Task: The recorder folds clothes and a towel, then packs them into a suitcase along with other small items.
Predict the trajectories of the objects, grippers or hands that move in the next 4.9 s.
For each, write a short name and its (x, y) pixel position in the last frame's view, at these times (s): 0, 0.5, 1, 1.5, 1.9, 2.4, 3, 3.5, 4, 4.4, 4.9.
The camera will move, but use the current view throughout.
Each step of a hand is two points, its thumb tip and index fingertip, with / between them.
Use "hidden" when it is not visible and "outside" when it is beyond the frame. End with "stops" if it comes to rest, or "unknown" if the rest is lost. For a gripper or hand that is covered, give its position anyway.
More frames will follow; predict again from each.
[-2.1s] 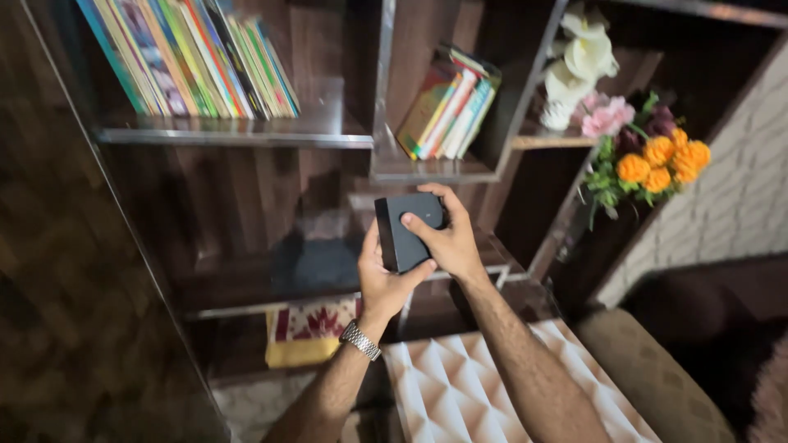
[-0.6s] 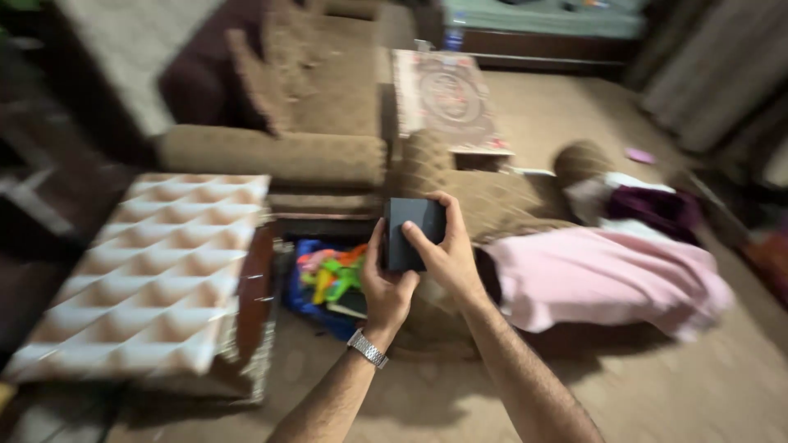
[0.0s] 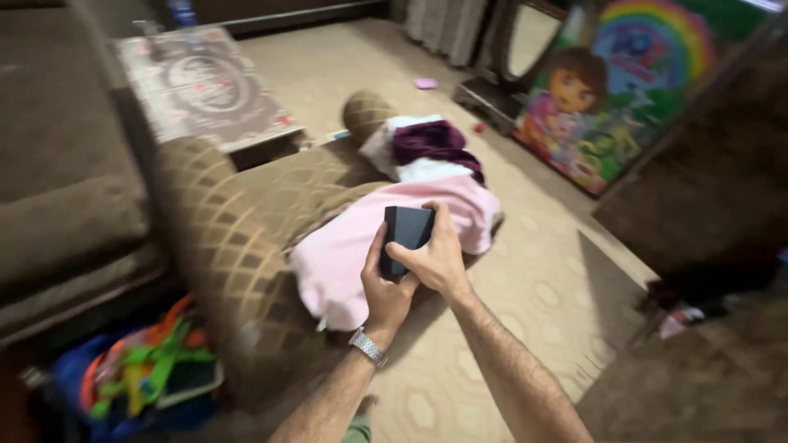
small black hinged box: (408, 237) (557, 184) (617, 155) (597, 104) (583, 77) (582, 58) (560, 39) (524, 10) outside outside outside
left hand: (422, 267)/(388, 223) (561, 217)/(537, 183) (626, 179)/(600, 150) (602, 122)/(585, 101) (586, 91)/(573, 77) (593, 65)/(589, 46) (566, 44)/(568, 26) (526, 9)/outside outside outside outside
right hand: (392, 248)/(426, 206) (551, 181)/(576, 166) (611, 152)/(629, 141) (592, 99)/(609, 90) (587, 68)/(588, 67) (587, 60)/(569, 63) (562, 38)/(550, 35) (534, 8)/(514, 10) outside outside outside

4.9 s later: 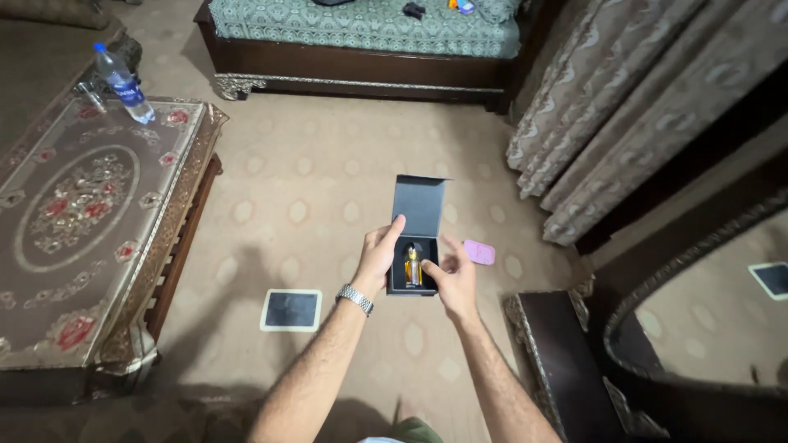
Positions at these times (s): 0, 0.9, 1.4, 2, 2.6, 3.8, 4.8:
small black hinged box: (415, 246) (403, 85) (391, 44) outside outside outside outside
small gold perfume bottle: (412, 267) (405, 98) (393, 55) (388, 3) outside outside outside
left hand: (400, 218)/(412, 232) (393, 68)/(400, 80) (382, 26)/(388, 39) outside/(380, 4) outside outside outside
right hand: (425, 265)/(440, 241) (413, 76)/(408, 80) (402, 40)/(404, 35) (380, 8)/outside outside outside outside

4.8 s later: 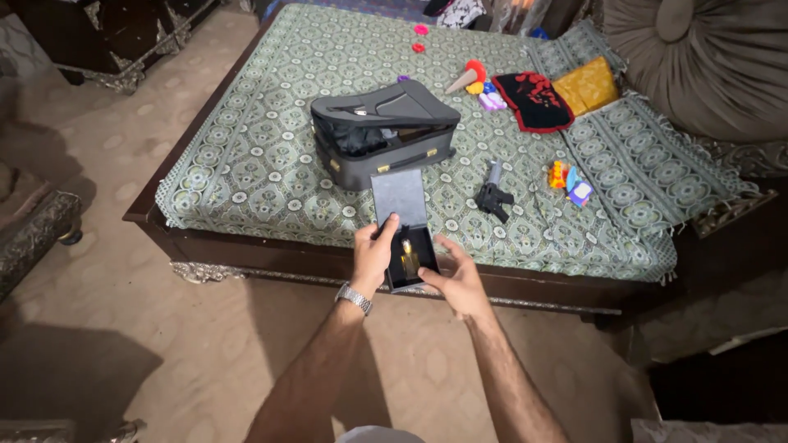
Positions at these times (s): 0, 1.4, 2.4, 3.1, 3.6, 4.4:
small black hinged box: (405, 240) (412, 254) (394, 197) (398, 133) (409, 116) (413, 102)
dark gray suitcase: (384, 133) (384, 133) (384, 133) (384, 133) (384, 133) (389, 102)
left hand: (394, 218)/(397, 238) (398, 225)/(403, 232) (374, 202)/(383, 200) (394, 138)/(398, 128) (389, 111)/(382, 115) (395, 86)/(383, 73)
right hand: (421, 272)/(434, 237) (440, 249)/(436, 233) (393, 205)/(412, 189) (408, 129)/(409, 126) (412, 114)/(426, 111) (416, 101)/(416, 97)

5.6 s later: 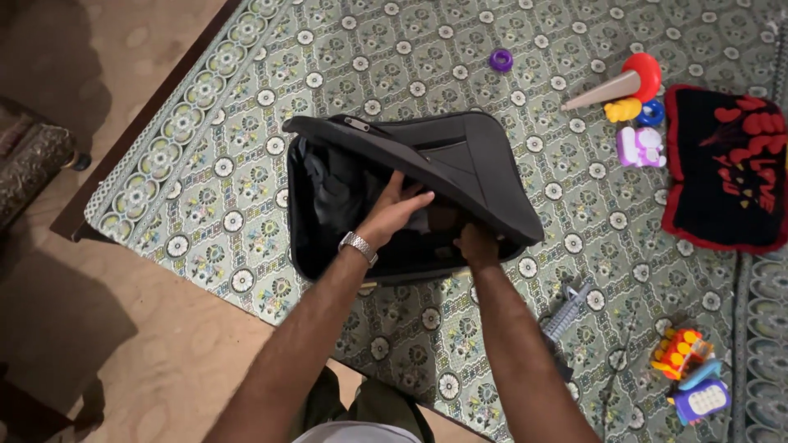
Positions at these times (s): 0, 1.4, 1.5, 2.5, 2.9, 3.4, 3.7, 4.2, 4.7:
dark gray suitcase: (412, 194) (423, 273) (423, 273) hidden hidden hidden hidden hidden hidden
left hand: (429, 196)/(412, 157) (137, 350)/(72, 314) (96, 376)/(18, 342) outside unknown
right hand: (452, 242)/(471, 211) (167, 333)/(175, 282) (126, 358)/(132, 303) outside unknown

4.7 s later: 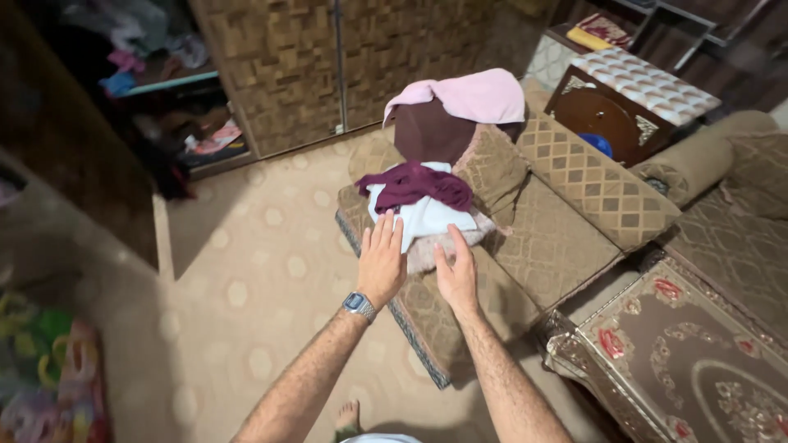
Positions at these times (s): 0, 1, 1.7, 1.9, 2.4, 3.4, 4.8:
purple trousers: (416, 186) (416, 186) (440, 179) (474, 179) (552, 223) outside outside
left hand: (402, 256)/(399, 218) (410, 178)/(411, 140) (440, 186)/(446, 169) (472, 186)/(480, 168) (550, 237)/(566, 220) outside outside
right hand: (437, 246)/(450, 225) (432, 174)/(446, 151) (447, 198)/(460, 181) (482, 193)/(496, 180) (556, 245)/(577, 241) outside outside

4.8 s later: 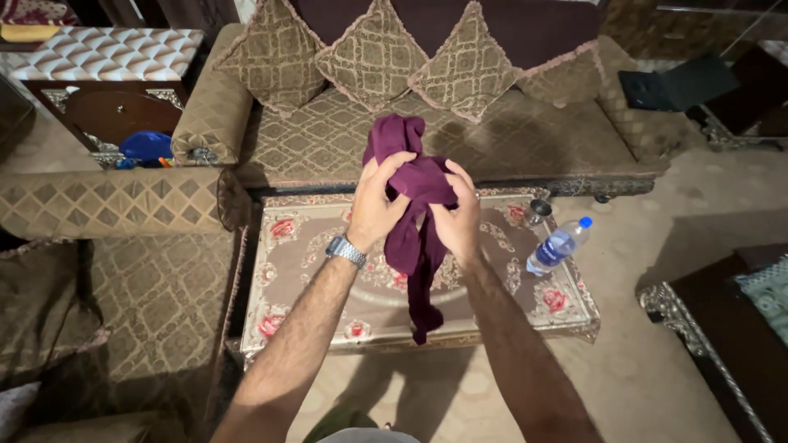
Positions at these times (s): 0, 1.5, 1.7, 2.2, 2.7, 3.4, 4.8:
purple trousers: (410, 197) (448, 126) (434, 135) (427, 143) (416, 126) (415, 95) (376, 162)
left hand: (408, 188)/(411, 155) (407, 101)/(405, 94) (393, 70)/(387, 64) (408, 81)/(420, 82) (405, 76)/(417, 72) (341, 89)/(334, 73) (275, 160)/(277, 155)
right hand: (426, 193)/(435, 176) (480, 98)/(453, 96) (458, 120)/(444, 126) (459, 146)/(460, 168) (433, 154)/(423, 151) (471, 89)/(478, 53) (488, 182)/(472, 168)

